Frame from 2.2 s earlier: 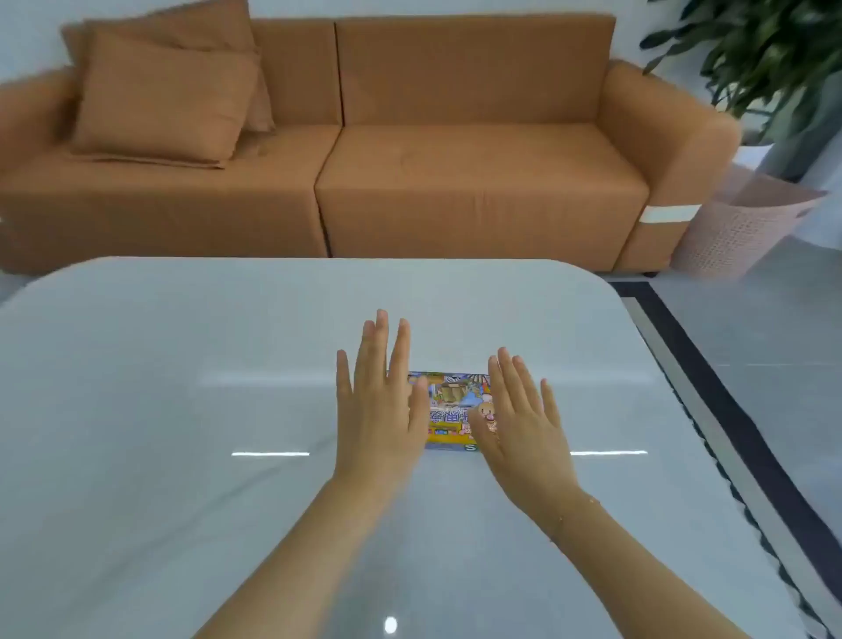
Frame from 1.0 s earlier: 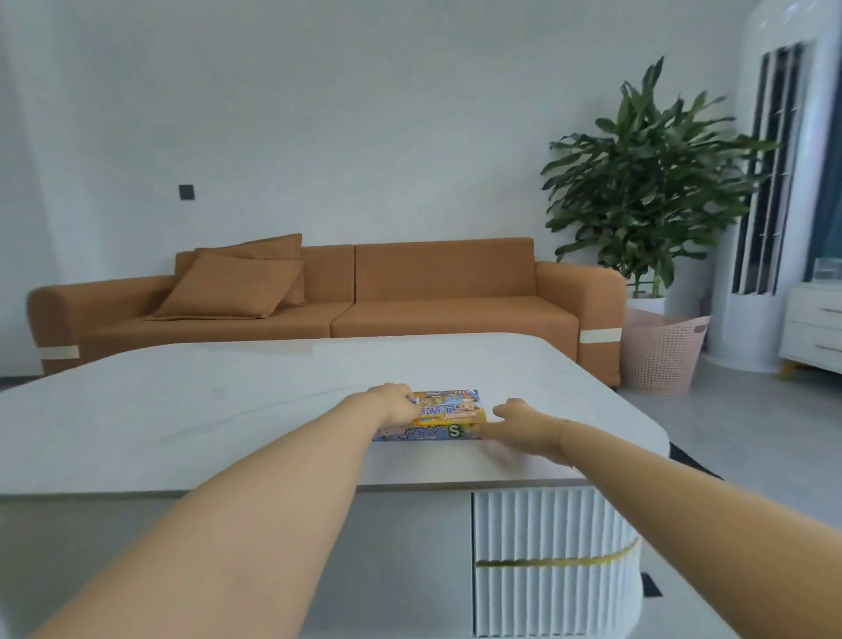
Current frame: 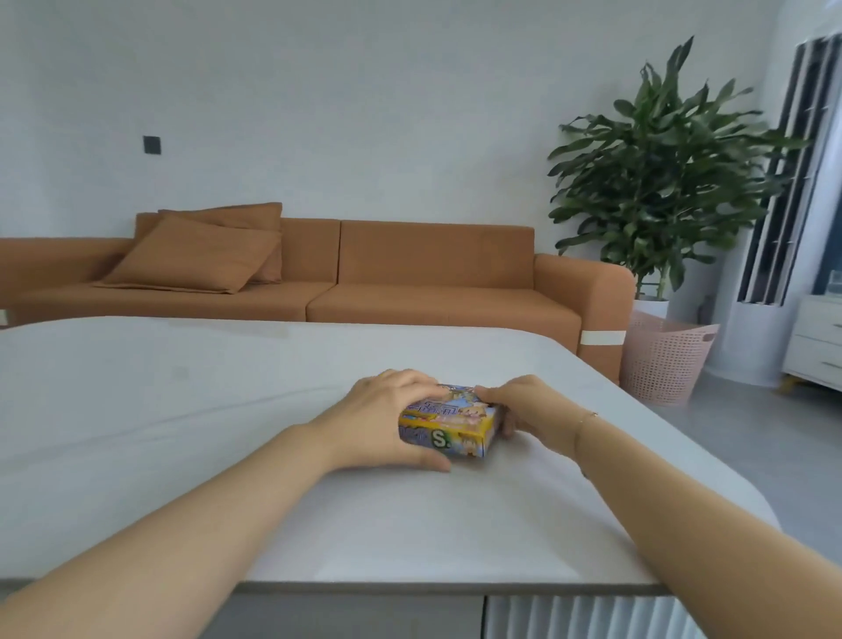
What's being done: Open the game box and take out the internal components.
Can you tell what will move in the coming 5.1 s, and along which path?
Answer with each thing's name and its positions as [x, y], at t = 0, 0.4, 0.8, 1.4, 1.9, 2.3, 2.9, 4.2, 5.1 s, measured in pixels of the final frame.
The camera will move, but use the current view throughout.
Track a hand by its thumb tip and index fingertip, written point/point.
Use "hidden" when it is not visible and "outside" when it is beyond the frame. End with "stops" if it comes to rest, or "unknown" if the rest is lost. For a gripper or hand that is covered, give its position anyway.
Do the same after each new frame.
colorful cardboard game box: [445, 420] [387, 371] [359, 372] [364, 371] [362, 365] [386, 367] [390, 399] [374, 401] [382, 425]
left hand: [450, 463]/[452, 394] [401, 310]/[406, 315] [371, 305]/[381, 315] [373, 304]/[384, 315] [362, 300]/[374, 308] [392, 358]/[387, 343] [426, 436]/[409, 403] [418, 442]/[403, 372] [432, 467]/[411, 374]
right hand: [473, 392]/[487, 410] [452, 334]/[431, 357] [428, 330]/[411, 335] [445, 336]/[426, 357] [428, 323]/[429, 315] [445, 322]/[464, 346] [448, 392]/[442, 398] [441, 394]/[443, 405] [448, 419]/[453, 430]

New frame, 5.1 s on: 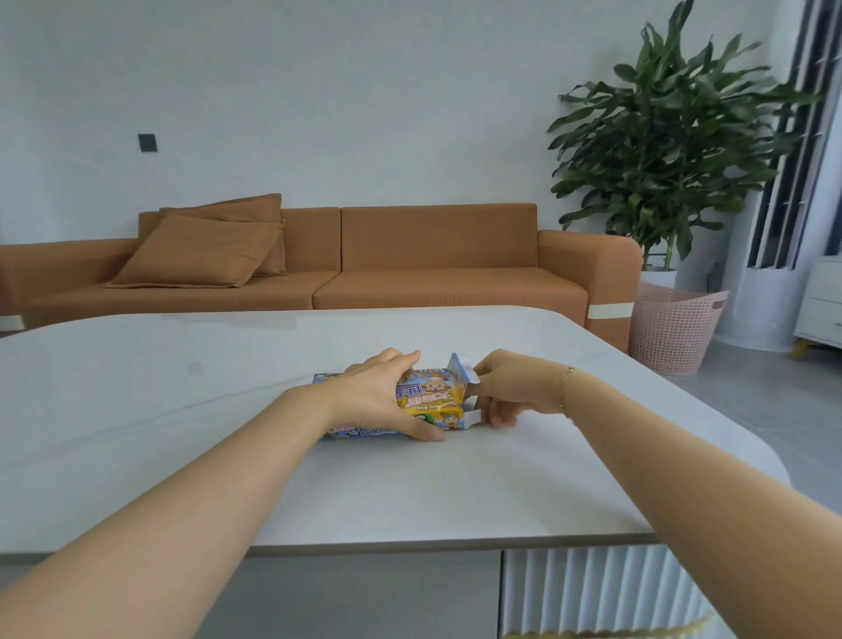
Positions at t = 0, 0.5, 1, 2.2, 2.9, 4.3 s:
colorful cardboard game box: [395, 402] [358, 400] [325, 395] [332, 301] [301, 383] [166, 385]
blue plastic tray: hidden [481, 399] [480, 376] [451, 381] stops
colorful folded game board: hidden [472, 380] [472, 365] [483, 366] [483, 366] [447, 365]
left hand: [445, 437]/[420, 351] [400, 433]/[391, 349] [353, 436]/[363, 345] [323, 280]/[338, 284] [280, 366]/[252, 358] [422, 368]/[434, 342]
right hand: [458, 392]/[464, 403] [512, 378]/[519, 389] [537, 350]/[547, 357] [399, 345]/[383, 345] [368, 368]/[348, 362] [474, 393]/[470, 366]

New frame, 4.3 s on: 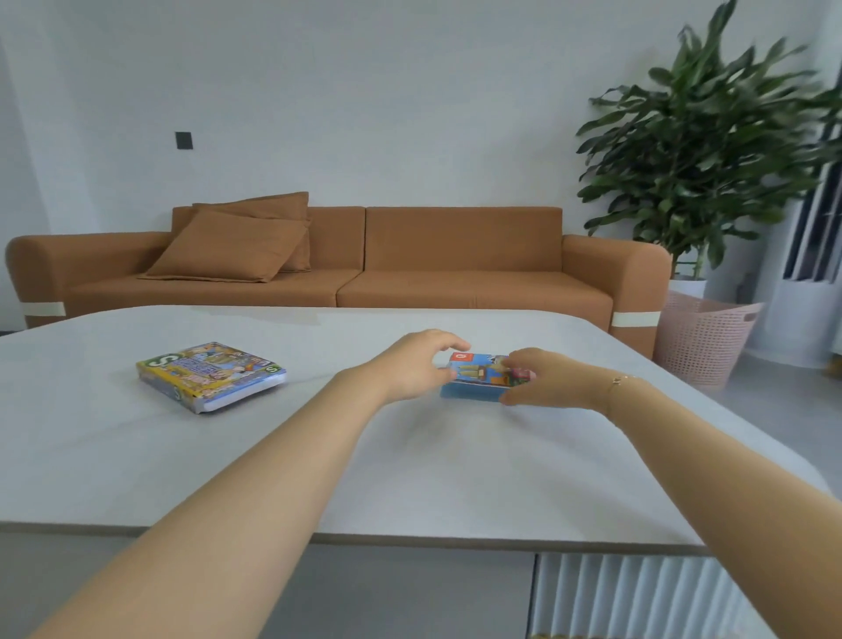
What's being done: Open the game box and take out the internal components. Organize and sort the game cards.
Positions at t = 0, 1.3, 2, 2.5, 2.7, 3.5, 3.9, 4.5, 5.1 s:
blue plastic tray: [497, 383] [497, 383] [497, 383] [497, 383] [519, 400] [509, 404] stops
colorful folded game board: [483, 368] [323, 391] stops
white and pink paper sheet: hidden [486, 351] [390, 378] [338, 381] stops
stack of small game cards: hidden hidden [473, 376] [473, 376] [473, 376] [473, 376] [469, 394] [472, 363] [446, 352]
left hand: [454, 369]/[466, 345] [425, 347]/[428, 326] [348, 368]/[335, 330] [390, 362]/[389, 366] [422, 352]/[426, 358] [461, 387]/[457, 383] [456, 391]/[455, 382] [456, 362]/[459, 361] [429, 351]/[442, 357]
right hand: [505, 397]/[500, 369] [506, 350]/[535, 366] [496, 361]/[488, 360] [511, 391]/[492, 394] [506, 379]/[501, 387] [465, 391]/[496, 374] [470, 389]/[497, 371] [475, 350]/[478, 345] [486, 351]/[501, 354]

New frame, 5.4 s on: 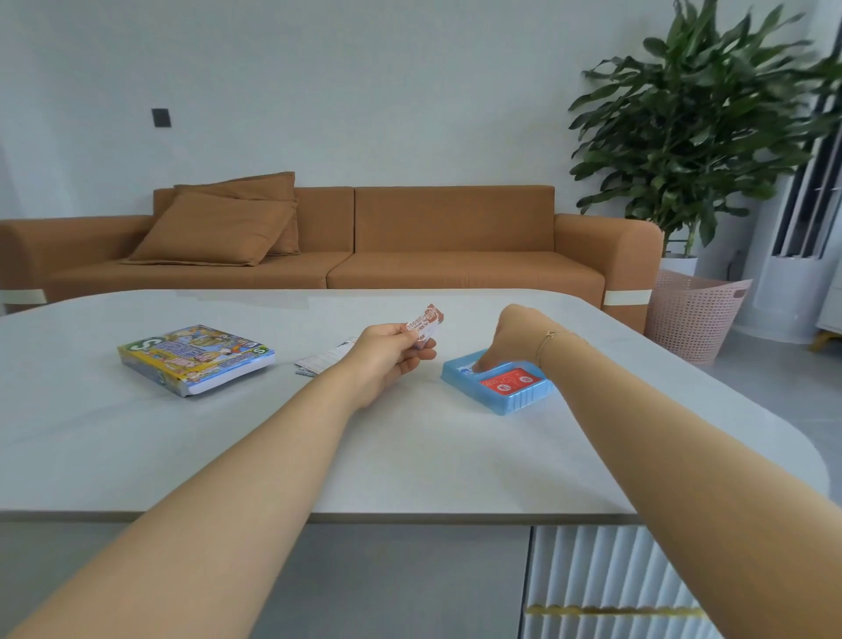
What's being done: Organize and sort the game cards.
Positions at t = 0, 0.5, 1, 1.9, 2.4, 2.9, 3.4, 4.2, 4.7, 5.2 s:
stack of small game cards: [424, 324] [415, 323] [405, 322] [426, 344] [394, 367] [405, 373] [405, 374] [399, 369] [406, 376] [419, 351]
left hand: [413, 334]/[428, 338] [413, 337]/[425, 329] [408, 336]/[415, 325] [424, 353]/[425, 346] [385, 363]/[391, 363] [397, 364]/[407, 357] [405, 366]/[413, 350] [407, 368]/[408, 366] [404, 370]/[404, 371] [434, 365]/[440, 375]
right hand: [471, 367]/[499, 341] [467, 368]/[492, 351] [471, 336]/[475, 337] [447, 344]/[459, 352] [455, 371]/[468, 369] [446, 367]/[445, 364] [434, 366]/[447, 372] [428, 357]/[429, 360] [429, 362]/[427, 363] [451, 340]/[441, 340]

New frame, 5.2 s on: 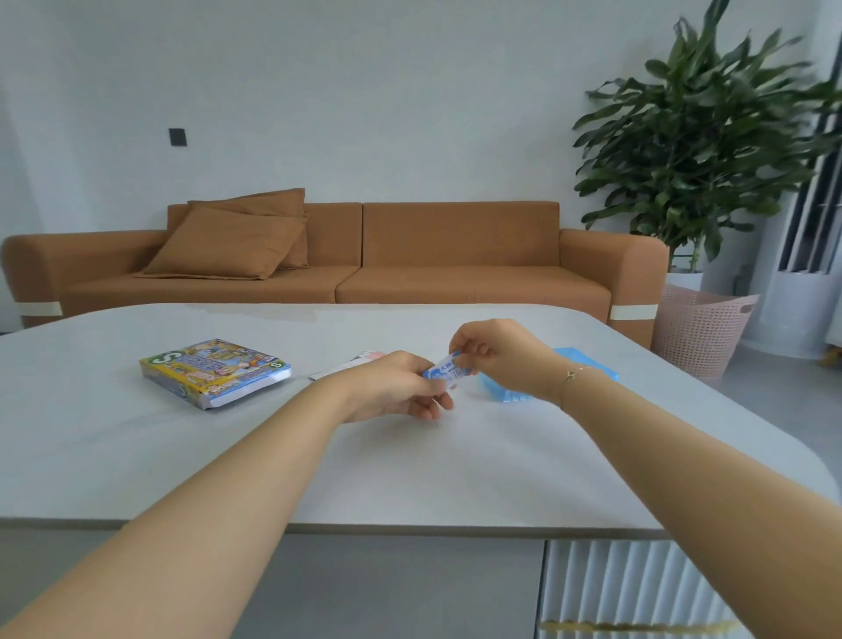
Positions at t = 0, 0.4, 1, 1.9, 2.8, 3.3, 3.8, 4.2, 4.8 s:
left hand: [447, 381]/[453, 390] [442, 373]/[447, 387] [432, 361]/[445, 372] [442, 372]/[449, 374] stops
right hand: [463, 356]/[453, 356] [453, 351]/[457, 356] [458, 357]/[458, 364] [442, 353]/[455, 365] [438, 348]/[457, 362] [445, 354]/[448, 359] [440, 349]/[451, 361] [442, 355]/[450, 363] [434, 350]/[449, 366]

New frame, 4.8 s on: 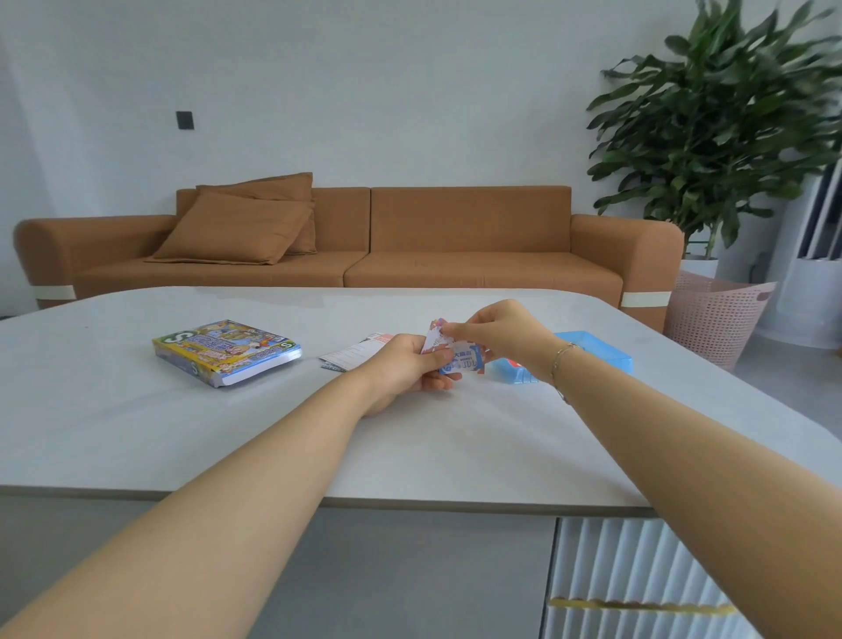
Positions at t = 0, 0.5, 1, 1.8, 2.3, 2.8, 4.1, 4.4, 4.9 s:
right hand: [445, 331]/[460, 346] [449, 331]/[456, 342] [444, 328]/[455, 342] [450, 327]/[463, 345] [439, 326]/[470, 347] [445, 323]/[461, 341] [450, 328]/[457, 341] [446, 324]/[481, 347] [447, 325]/[458, 340]

